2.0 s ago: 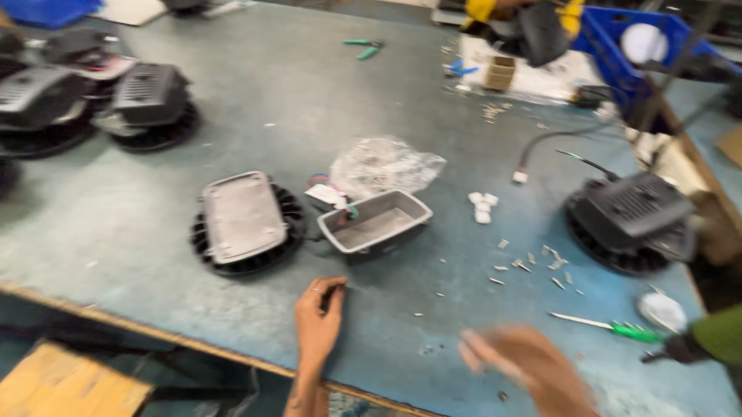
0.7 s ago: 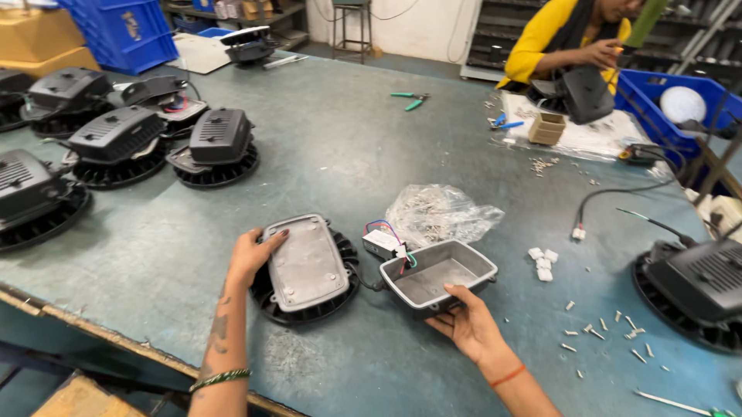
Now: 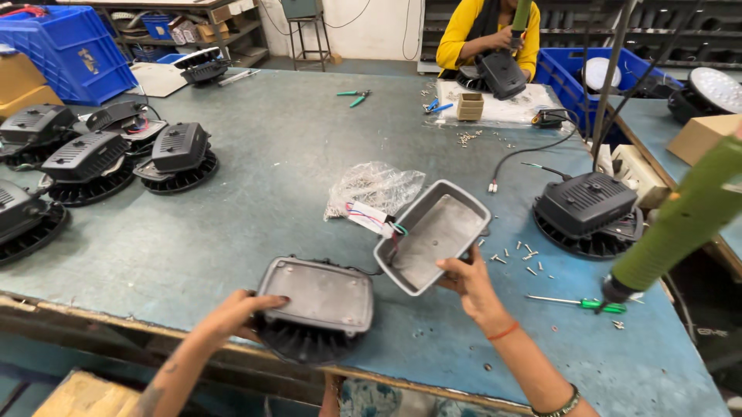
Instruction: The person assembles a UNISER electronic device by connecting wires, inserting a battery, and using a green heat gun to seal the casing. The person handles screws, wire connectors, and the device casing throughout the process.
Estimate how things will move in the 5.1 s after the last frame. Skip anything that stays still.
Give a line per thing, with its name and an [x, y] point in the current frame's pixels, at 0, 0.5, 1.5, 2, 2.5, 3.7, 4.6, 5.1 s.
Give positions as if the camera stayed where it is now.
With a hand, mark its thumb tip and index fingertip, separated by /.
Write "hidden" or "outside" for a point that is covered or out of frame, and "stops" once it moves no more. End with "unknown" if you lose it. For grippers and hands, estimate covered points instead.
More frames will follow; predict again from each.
round black finned lamp base with grey plate: [314, 306] [411, 338] [481, 366] stops
dark grey UNISER casing cover: [432, 236] [515, 263] [517, 237] [471, 242] [432, 251] [458, 282] [454, 277] [462, 283]
white LED driver module with wires: [369, 218] [435, 256] [458, 283] [468, 314] [464, 309] [471, 340] [436, 346] [435, 351]
left hand: [279, 297]/[263, 306] [375, 338]/[364, 334] [449, 302]/[448, 270] [457, 332]/[458, 329] [459, 330]/[456, 333] [464, 369]/[450, 359] [403, 346]/[413, 363] [400, 350]/[413, 340]
right hand: [441, 264]/[451, 237] [530, 285]/[548, 248] [563, 240]/[575, 219] [488, 226]/[486, 207] [434, 236]/[429, 222] [504, 261]/[498, 254] [495, 270]/[491, 253] [500, 285]/[491, 258]

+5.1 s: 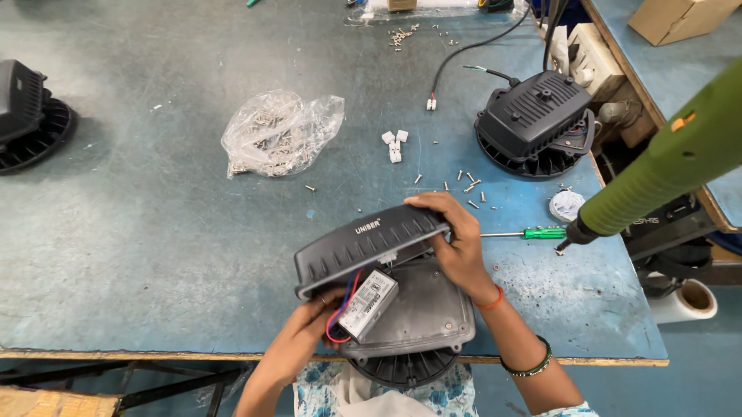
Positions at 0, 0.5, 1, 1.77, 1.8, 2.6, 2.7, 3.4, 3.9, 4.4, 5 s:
dark grey UNISER casing cover: [370, 247] [351, 236] [353, 244] [356, 235] [355, 235] [360, 231] [361, 231] [357, 235] [357, 231] [357, 231] [358, 245]
white LED driver module with wires: [368, 305] [335, 303] [341, 308] [372, 300] [371, 300] [370, 299] [371, 298] [373, 297] [372, 294] [371, 295] [376, 300]
left hand: [332, 309]/[348, 292] [308, 300]/[326, 297] [301, 311]/[317, 298] [378, 319]/[353, 285] [377, 317]/[352, 282] [377, 314]/[362, 275] [378, 312]/[362, 275] [376, 312]/[361, 276] [378, 312]/[360, 274] [378, 310]/[361, 272] [374, 319]/[365, 279]
right hand: [427, 227]/[413, 200] [417, 231]/[400, 200] [419, 242]/[409, 209] [414, 229]/[412, 197] [413, 229]/[412, 197] [408, 230]/[419, 188] [414, 228]/[426, 192] [404, 271]/[387, 264] [410, 263]/[390, 249] [410, 270]/[397, 264] [426, 289]/[406, 270]

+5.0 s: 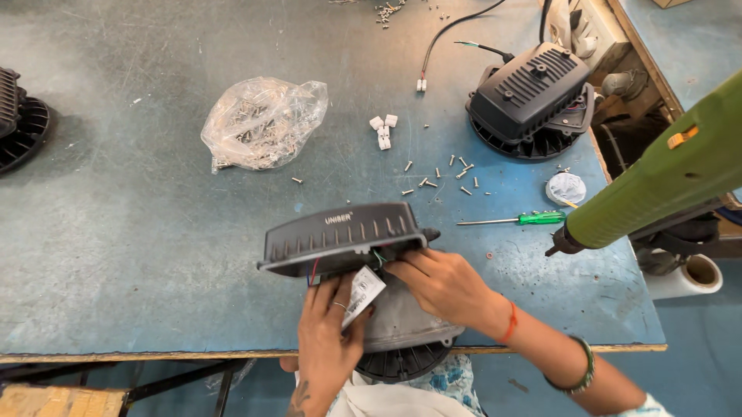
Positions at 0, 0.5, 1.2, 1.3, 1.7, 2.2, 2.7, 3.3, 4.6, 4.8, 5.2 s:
dark grey UNISER casing cover: [342, 239] [349, 251] [354, 240] [355, 239] [357, 238] [355, 239] [353, 251] [339, 275] [345, 277] [354, 271] [365, 264]
white LED driver module with wires: [363, 294] [371, 295] [366, 292] [366, 291] [375, 291] [375, 292] [376, 295] [359, 317] [365, 314] stops
left hand: [362, 313]/[350, 273] [371, 315]/[359, 274] [358, 312]/[365, 266] [369, 314]/[369, 262] [381, 315]/[374, 260] [382, 313]/[377, 261] [383, 315]/[380, 270] [363, 325]/[364, 298] [365, 317]/[365, 295] [364, 304]/[365, 287] [379, 303]/[374, 284]
right hand: [414, 281]/[392, 264] [412, 281]/[398, 267] [407, 274]/[399, 259] [407, 274]/[399, 259] [410, 271]/[401, 259] [414, 264]/[405, 256] [412, 270]/[407, 257] [423, 284]/[421, 278] [417, 298]/[415, 288] [422, 294]/[420, 285] [424, 283]/[426, 281]

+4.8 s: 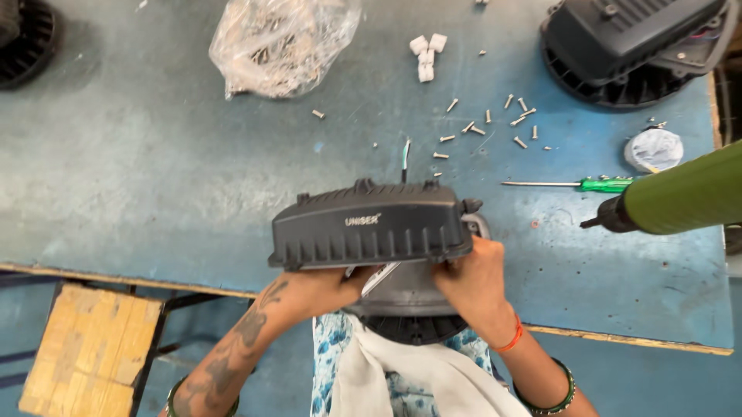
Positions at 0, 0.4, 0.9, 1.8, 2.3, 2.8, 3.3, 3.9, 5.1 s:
dark grey UNISER casing cover: [370, 228] [383, 221] [380, 215] [350, 235] [343, 240] [344, 238] [352, 227] [346, 175] [409, 190]
white LED driver module with wires: [378, 277] [383, 275] [388, 265] [354, 275] [365, 271] [376, 266] [387, 261] [376, 256] [412, 245]
left hand: [377, 267]/[380, 247] [393, 268]/[390, 245] [397, 269]/[391, 240] [382, 282]/[377, 234] [380, 279]/[379, 237] [379, 278]/[385, 250] [381, 275]/[383, 258] [378, 264]/[378, 222] [337, 209]/[341, 143]
right hand: [443, 259]/[442, 250] [447, 248]/[449, 246] [440, 240]/[444, 239] [440, 259]/[437, 249] [436, 265]/[429, 252] [438, 264]/[432, 252] [444, 251]/[452, 246] [423, 164]/[424, 113] [438, 222]/[440, 217]

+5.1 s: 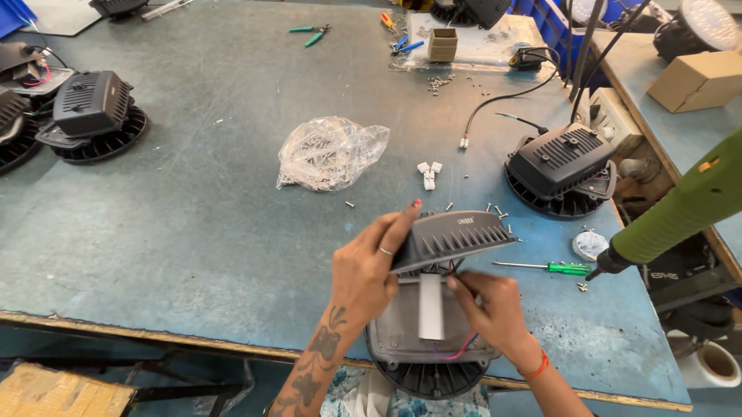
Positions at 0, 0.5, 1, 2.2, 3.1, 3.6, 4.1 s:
dark grey UNISER casing cover: [450, 240] [494, 256] [479, 252] [540, 309] [537, 314] [534, 316] [487, 283]
white LED driver module with wires: [431, 306] [451, 308] [453, 298] [468, 309] hidden hidden [446, 323]
left hand: [389, 259]/[415, 203] [466, 263]/[499, 230] [443, 264]/[447, 198] [540, 341]/[562, 313] [522, 338]/[538, 324] [520, 340]/[537, 326] [455, 267]/[466, 232]
right hand: [453, 285]/[453, 283] [476, 269]/[466, 248] [477, 268]/[473, 247] [512, 300]/[515, 286] [498, 322]/[506, 299] [495, 321]/[503, 295] [479, 298]/[487, 265]

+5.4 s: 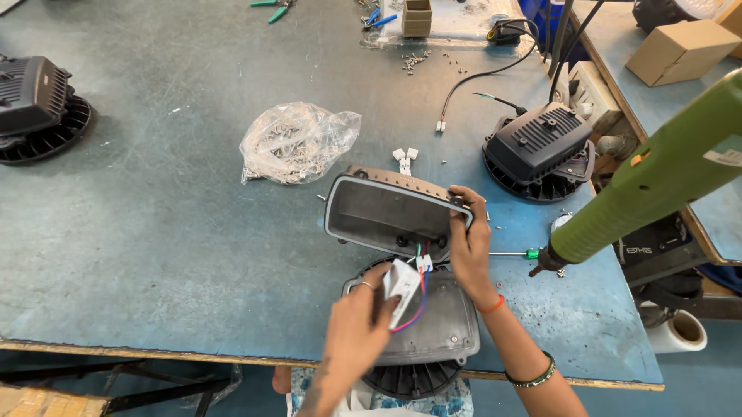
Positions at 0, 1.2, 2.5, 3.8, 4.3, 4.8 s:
dark grey UNISER casing cover: [397, 212] [370, 237] [381, 244] stops
white LED driver module with wires: [399, 292] [381, 312] [380, 296] [394, 301] stops
left hand: [395, 298]/[386, 264] [378, 313]/[392, 276] [373, 315]/[381, 273] [393, 306]/[407, 282] stops
right hand: [455, 209]/[454, 190] [417, 284]/[400, 263] [412, 296]/[414, 289] [419, 288]/[417, 271] [473, 269]/[469, 261] [499, 230]/[497, 224]

